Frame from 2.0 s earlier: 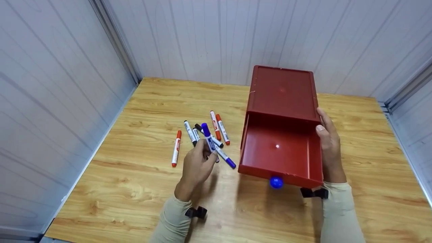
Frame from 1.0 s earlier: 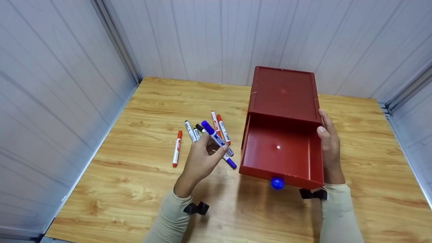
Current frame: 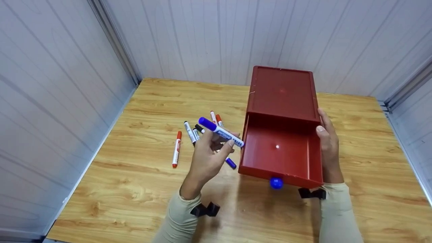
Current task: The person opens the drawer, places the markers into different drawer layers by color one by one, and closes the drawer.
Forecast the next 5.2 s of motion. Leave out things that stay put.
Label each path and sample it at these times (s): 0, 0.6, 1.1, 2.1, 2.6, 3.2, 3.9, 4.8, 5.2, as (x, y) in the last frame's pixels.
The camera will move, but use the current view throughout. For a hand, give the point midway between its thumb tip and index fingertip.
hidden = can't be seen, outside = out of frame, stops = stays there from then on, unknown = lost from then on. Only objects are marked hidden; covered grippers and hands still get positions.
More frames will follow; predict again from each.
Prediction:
white marker with blue cap: (221, 132) (240, 132) (259, 135) (278, 144) (275, 158) (273, 164) (272, 169) stops
left hand: (230, 136) (245, 137) (259, 142) (267, 152) (270, 155) (270, 153) (259, 139) (224, 138) (227, 147)

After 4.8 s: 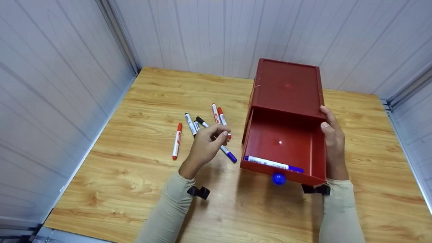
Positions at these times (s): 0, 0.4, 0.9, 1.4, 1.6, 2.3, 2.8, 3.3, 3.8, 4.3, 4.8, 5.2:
white marker with blue cap: (224, 149) (224, 149) (224, 149) (225, 149) (226, 150) (225, 156) (225, 156) (229, 160) (229, 161) (230, 162) (234, 163) (238, 163)
left hand: (227, 132) (229, 141) (230, 148) (231, 152) (231, 154) (228, 156) (225, 155) (223, 153) (221, 150) (219, 158) stops

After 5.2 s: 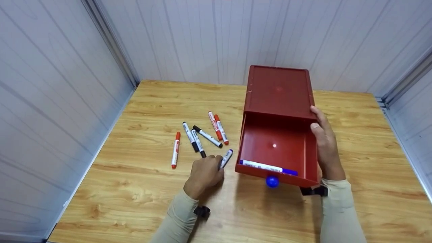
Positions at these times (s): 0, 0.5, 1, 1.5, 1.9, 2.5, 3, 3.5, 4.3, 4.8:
white marker with blue cap: (223, 164) (222, 161) (220, 159) (220, 156) (221, 155) (221, 149) (221, 144) (221, 139) (231, 134) (238, 134)
left hand: (218, 165) (220, 159) (219, 157) (219, 154) (219, 153) (220, 149) (221, 143) (221, 138) (230, 134) (238, 132)

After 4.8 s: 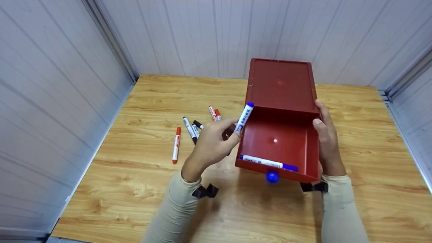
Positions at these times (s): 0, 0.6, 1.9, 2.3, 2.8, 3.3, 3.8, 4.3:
white marker with blue cap: (239, 129) (244, 124) (271, 137) (275, 150) (275, 153) (271, 154) (272, 156) (273, 158)
left hand: (239, 126) (245, 123) (269, 136) (273, 147) stops

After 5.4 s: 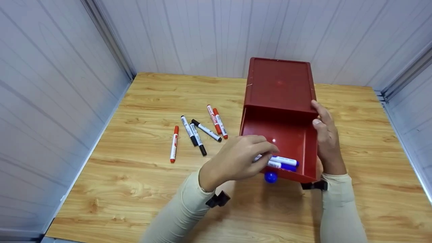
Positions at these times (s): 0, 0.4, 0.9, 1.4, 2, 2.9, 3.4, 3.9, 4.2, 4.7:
red drawer with blue knob: (277, 144) (277, 144) (277, 144) (277, 144) (278, 143) (279, 140) (279, 132) (280, 124) (280, 119) (280, 110)
left hand: (272, 153) (271, 156) (270, 167) (274, 179) (273, 178) (278, 174) (277, 165) (277, 153) (277, 148) (279, 138)

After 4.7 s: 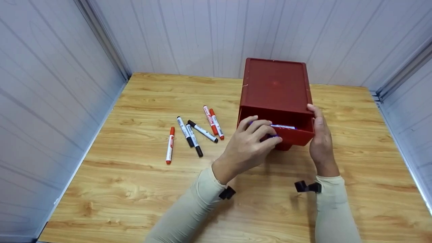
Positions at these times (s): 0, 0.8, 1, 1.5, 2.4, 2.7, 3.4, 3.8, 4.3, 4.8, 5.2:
left hand: (275, 139) (273, 129) (273, 128) (272, 125) (271, 124) (270, 123) (269, 121) (269, 120) (267, 123) (264, 125) (257, 128)
right hand: (309, 110) (310, 110) (308, 110) (308, 107) (306, 101) stops

